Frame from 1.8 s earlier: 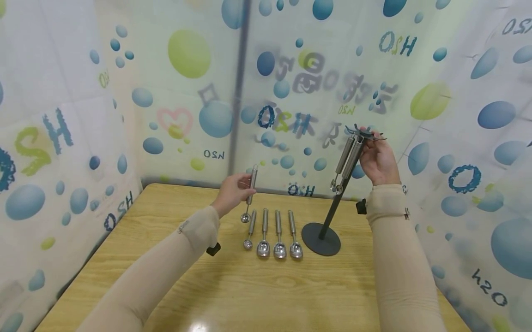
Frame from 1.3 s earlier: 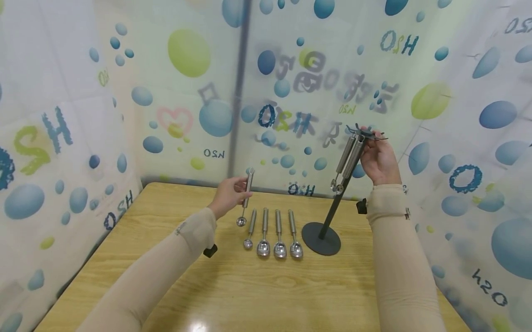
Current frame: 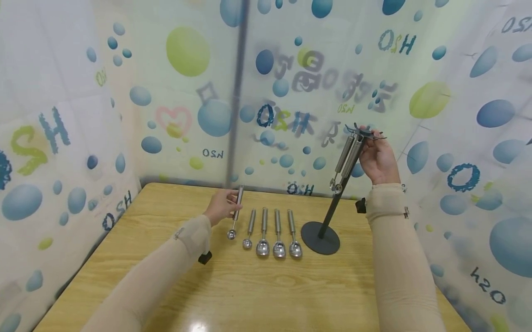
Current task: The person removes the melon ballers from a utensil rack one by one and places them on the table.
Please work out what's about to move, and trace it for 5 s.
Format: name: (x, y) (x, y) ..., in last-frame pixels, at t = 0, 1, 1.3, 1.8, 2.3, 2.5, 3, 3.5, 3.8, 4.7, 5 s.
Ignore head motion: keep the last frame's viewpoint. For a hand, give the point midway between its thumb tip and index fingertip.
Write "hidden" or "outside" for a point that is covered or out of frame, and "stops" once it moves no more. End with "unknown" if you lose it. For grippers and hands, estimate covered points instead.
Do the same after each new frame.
small steel melon baller: (236, 213) (233, 222) (234, 225) (234, 226) (236, 230) stops
left hand: (237, 201) (231, 212) (231, 216) (231, 218) (239, 202) (251, 195) (284, 177) (314, 165) (326, 159) (340, 152) (340, 152)

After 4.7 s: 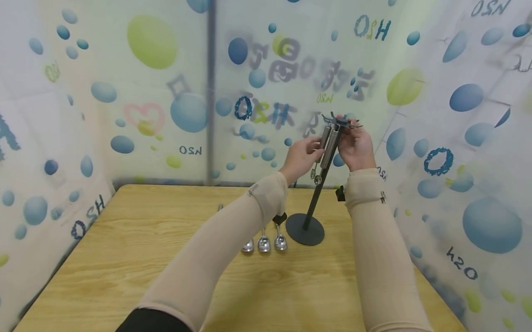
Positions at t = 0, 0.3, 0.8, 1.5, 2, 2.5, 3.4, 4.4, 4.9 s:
small steel melon baller: (322, 150) (319, 151) (318, 150) (311, 150) (300, 154) (288, 156) (270, 159) (251, 168) (246, 169)
left hand: (319, 144) (319, 143) (317, 142) (310, 142) (300, 146) (288, 148) (269, 152) (251, 164) (246, 161)

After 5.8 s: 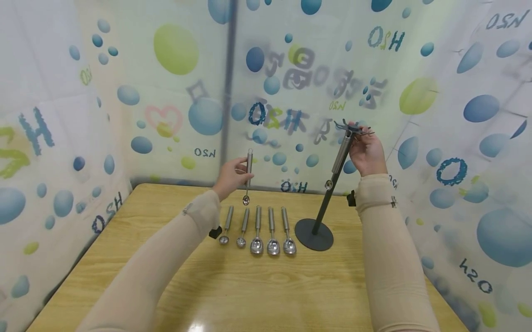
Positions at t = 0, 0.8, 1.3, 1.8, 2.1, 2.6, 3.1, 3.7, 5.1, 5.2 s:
small steel melon baller: (249, 178) (233, 186) (223, 193) (217, 205) (214, 216) (211, 221) (212, 223) (213, 221) hidden hidden
left hand: (247, 166) (232, 175) (221, 181) (216, 193) (213, 203) (211, 213) (212, 217) (212, 217) (293, 162) (299, 158)

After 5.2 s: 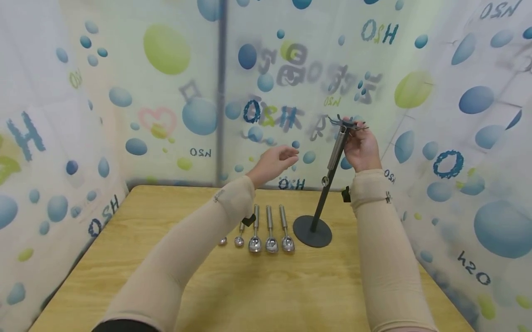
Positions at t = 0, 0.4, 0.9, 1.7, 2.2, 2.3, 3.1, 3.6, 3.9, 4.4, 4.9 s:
small steel melon baller: (334, 156) (334, 156) (334, 156) (333, 158) (332, 160) (331, 159) (328, 160) (318, 160) (310, 162) (298, 165) (280, 167)
left hand: (294, 156) (315, 145) (329, 147) (335, 145) (334, 145) (334, 145) (330, 144) (318, 145) (310, 146) (298, 149) (281, 153)

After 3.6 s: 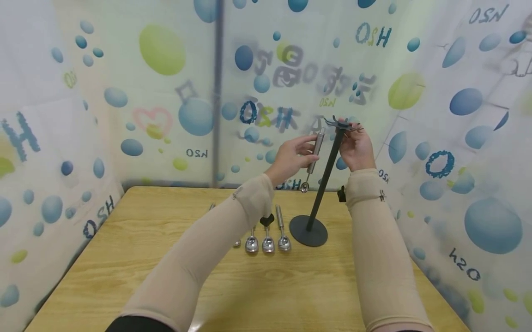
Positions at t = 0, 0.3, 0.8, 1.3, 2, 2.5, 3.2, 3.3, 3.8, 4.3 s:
small steel melon baller: (313, 160) (306, 162) (294, 165) (277, 168) (258, 172) (242, 175) (222, 180) (218, 182) (199, 192) (191, 203)
left hand: (314, 146) (306, 146) (294, 149) (277, 153) (256, 158) (241, 162) (220, 168) (216, 169) (196, 178) (190, 189)

